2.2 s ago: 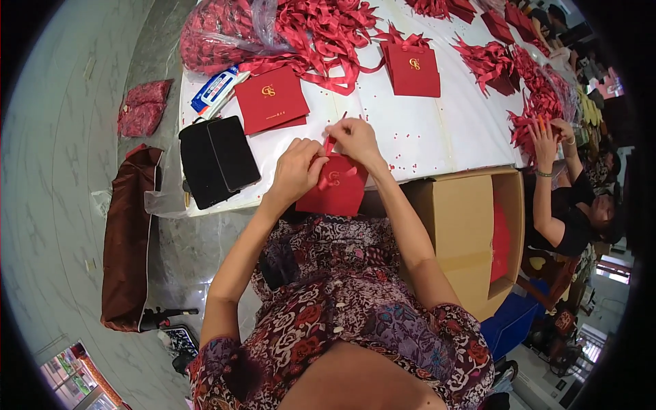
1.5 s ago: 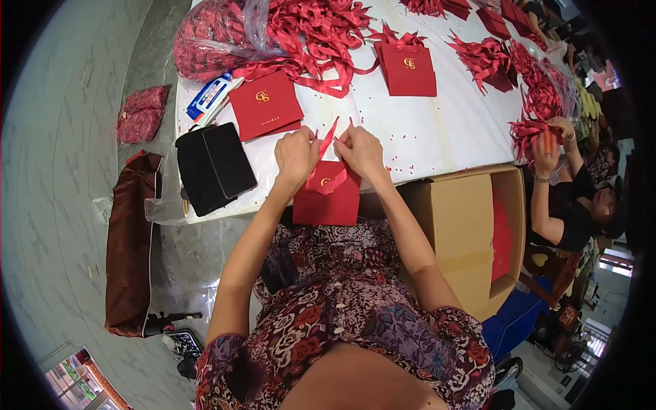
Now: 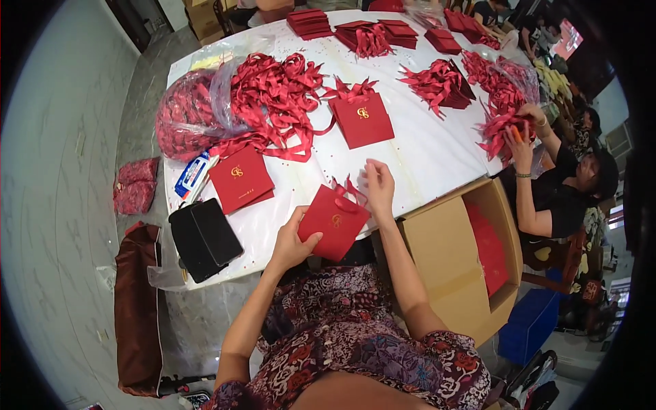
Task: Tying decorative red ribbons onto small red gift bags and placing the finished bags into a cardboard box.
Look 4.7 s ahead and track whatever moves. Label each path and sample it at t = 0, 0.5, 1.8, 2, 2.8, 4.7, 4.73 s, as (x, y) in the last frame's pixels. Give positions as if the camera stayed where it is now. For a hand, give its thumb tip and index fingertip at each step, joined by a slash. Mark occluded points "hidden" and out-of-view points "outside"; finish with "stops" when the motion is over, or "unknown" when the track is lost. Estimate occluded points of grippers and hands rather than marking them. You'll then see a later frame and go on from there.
red gift bag with gold logo: (333, 222) (350, 162) (364, 123) stops
red gift bag with gold logo: (240, 178) (240, 178) (242, 178) (246, 184) (280, 236) stops
red satin ribbon: hidden hidden (309, 161) (327, 187) (333, 182) (331, 225) (332, 225)
left hand: (320, 232)/(314, 210) (321, 201)/(309, 184) (258, 204)/(254, 182) (259, 213)/(261, 190) (284, 238)/(276, 218) (295, 226)/(297, 218) (296, 226)/(298, 218)
right hand: (366, 167)/(367, 161) (366, 181)/(368, 173) (310, 194)/(306, 176) (327, 219)/(323, 203) (310, 209)/(315, 206) (304, 214)/(307, 219) (303, 215)/(306, 219)

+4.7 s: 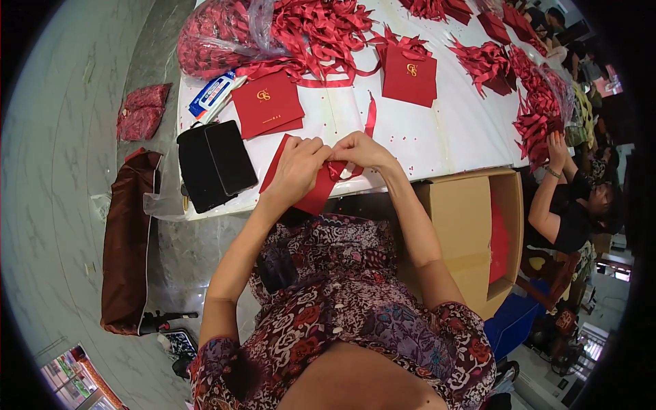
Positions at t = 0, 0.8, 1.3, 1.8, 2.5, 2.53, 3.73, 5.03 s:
red gift bag with gold logo: (300, 177) (316, 171) (312, 167) (312, 167) (321, 171) (323, 171) (328, 170) (324, 185)
red satin ribbon: (356, 172) (353, 164) (344, 157) (329, 151) (356, 136) (357, 136) (333, 144) (340, 183)
left hand: (321, 165)/(325, 157) (323, 145)/(315, 136) (346, 177)/(347, 178) (315, 167)/(314, 169) (307, 156)/(300, 138) (309, 156)/(301, 139) (307, 154)/(299, 146) (318, 162)/(319, 157)
right hand: (328, 156)/(329, 161) (346, 156)/(348, 160) (340, 131)/(338, 136) (336, 155)/(342, 137) (322, 156)/(327, 153) (323, 155)/(329, 153) (311, 168)/(316, 159) (322, 134)/(318, 138)

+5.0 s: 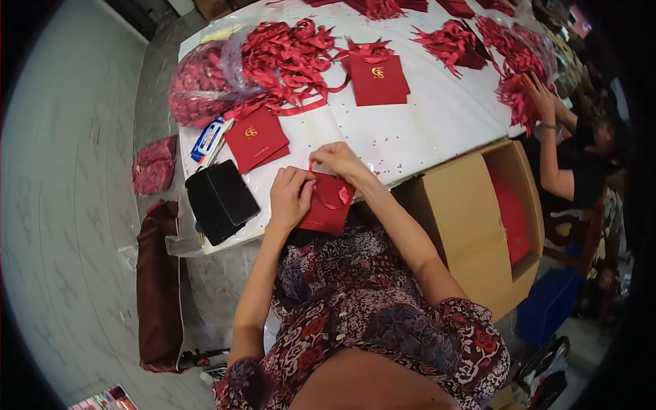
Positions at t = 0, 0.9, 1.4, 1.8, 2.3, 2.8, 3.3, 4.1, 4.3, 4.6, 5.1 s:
red gift bag with gold logo: (322, 202) (324, 209) (331, 209) (332, 187) (325, 195) (311, 199) (314, 200) (319, 201) (321, 201) (322, 203) (323, 206)
red satin ribbon: (338, 197) (305, 196) (304, 204) (303, 180) (329, 155) (278, 152) stops
red satin ribbon: hidden hidden hidden hidden (306, 107) (303, 108) (353, 145) (369, 147) (371, 156) stops
left hand: (311, 182)/(310, 177) (305, 164)/(301, 162) (316, 162)/(317, 162) (314, 187)/(306, 176) (318, 204)/(315, 194) (319, 223)/(321, 192) (340, 230)/(323, 193) (323, 189)/(311, 168) (323, 185)/(312, 167) (322, 181)/(316, 171) (323, 184)/(322, 175)
right hand: (311, 155)/(310, 160) (319, 152)/(327, 151) (319, 157)/(318, 159) (346, 135)/(348, 136) (359, 126)/(355, 129) (323, 116)/(318, 101) (357, 171)/(357, 165) (335, 158)/(338, 157) (330, 172)/(334, 169) (328, 178)/(335, 174) (329, 173)/(332, 169)

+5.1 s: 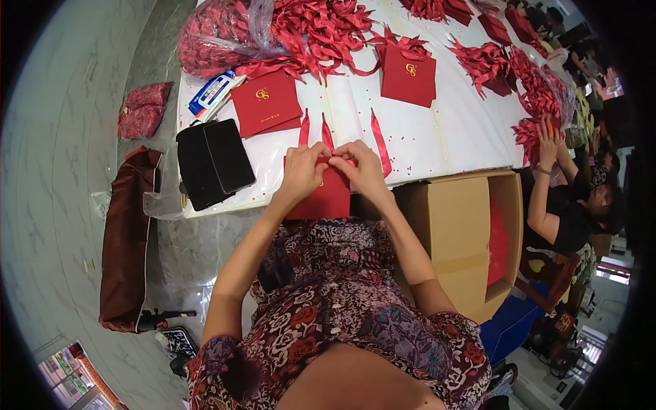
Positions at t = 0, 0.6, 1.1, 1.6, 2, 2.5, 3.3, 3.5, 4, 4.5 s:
red gift bag with gold logo: (320, 188) (319, 182) (319, 172) (315, 171) (314, 168) (316, 173) (338, 174) (341, 175) (330, 181) (325, 191)
red satin ribbon: (383, 154) (361, 177) (348, 163) (342, 168) (337, 156) (336, 152) (347, 151) (355, 155) (339, 182) (332, 194)
left hand: (325, 165)/(327, 156) (339, 170)/(338, 163) (327, 146)/(323, 138) (338, 182)/(346, 182) (321, 172)/(330, 168) (295, 156)/(285, 136) (307, 157)/(306, 152) (307, 158)/(308, 153) (316, 159)/(310, 152) (316, 163)/(315, 159)
right hand: (336, 156)/(339, 152) (338, 137)/(343, 146) (350, 172)/(356, 165) (343, 140)/(345, 140) (326, 198)/(324, 189) (329, 176)/(329, 169) (316, 160)/(324, 160) (317, 160)/(324, 158) (325, 146)/(328, 144) (317, 156)/(318, 161)

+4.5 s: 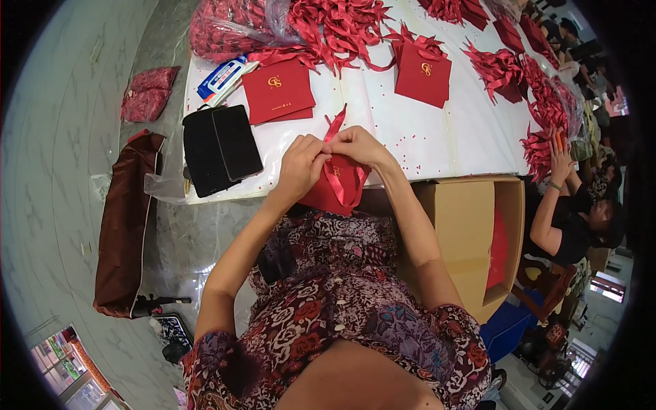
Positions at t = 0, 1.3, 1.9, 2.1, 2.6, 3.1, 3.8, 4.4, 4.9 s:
red gift bag with gold logo: (334, 183) (338, 210) (331, 193) (333, 193) (356, 177) (351, 184) (418, 78) (427, 86) (427, 86)
red satin ribbon: (340, 188) (340, 204) (333, 193) (335, 196) (354, 184) (366, 136) hidden hidden hidden
left hand: (327, 155)/(326, 150) (336, 147)/(333, 144) (330, 151)/(336, 147) (336, 157)/(341, 154) (324, 147)/(321, 129) (343, 193)/(338, 171) (403, 83)/(387, 57) (402, 105)/(398, 81) (319, 140)/(307, 117)
right hand: (328, 148)/(328, 153) (363, 164)/(375, 171) (336, 160)/(337, 160) (338, 164)/(339, 164) (374, 137)/(371, 140) (377, 100)/(375, 102) (387, 145)/(391, 135) (392, 145)/(394, 137) (336, 56)/(333, 52)

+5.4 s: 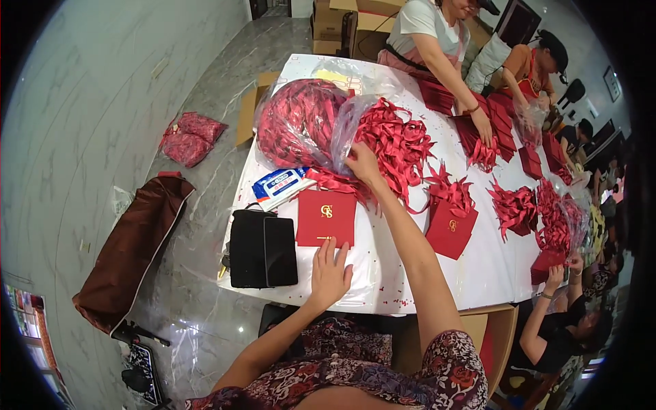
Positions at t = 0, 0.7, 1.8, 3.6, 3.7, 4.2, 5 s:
red gift bag with gold logo: (326, 217) (326, 217) (326, 217) (328, 217) (327, 217) (334, 257) (345, 287)
red satin ribbon: hidden hidden hidden hidden hidden (361, 194) (366, 245)
clear plastic bag of red ribbons: (308, 125) (304, 125) (330, 129) (308, 124) stops
left hand: (351, 266)/(345, 244) (348, 267)/(344, 245) (298, 162)/(303, 136) (340, 246)/(338, 225) (340, 247)/(338, 225) (342, 284)/(342, 265) (359, 297)/(365, 281)
right hand: (345, 155)/(346, 145) (333, 153)/(334, 136) (390, 169)/(396, 155) (401, 220)/(403, 205) (403, 222)/(402, 212) (363, 221)/(367, 205) (383, 287)/(384, 284)

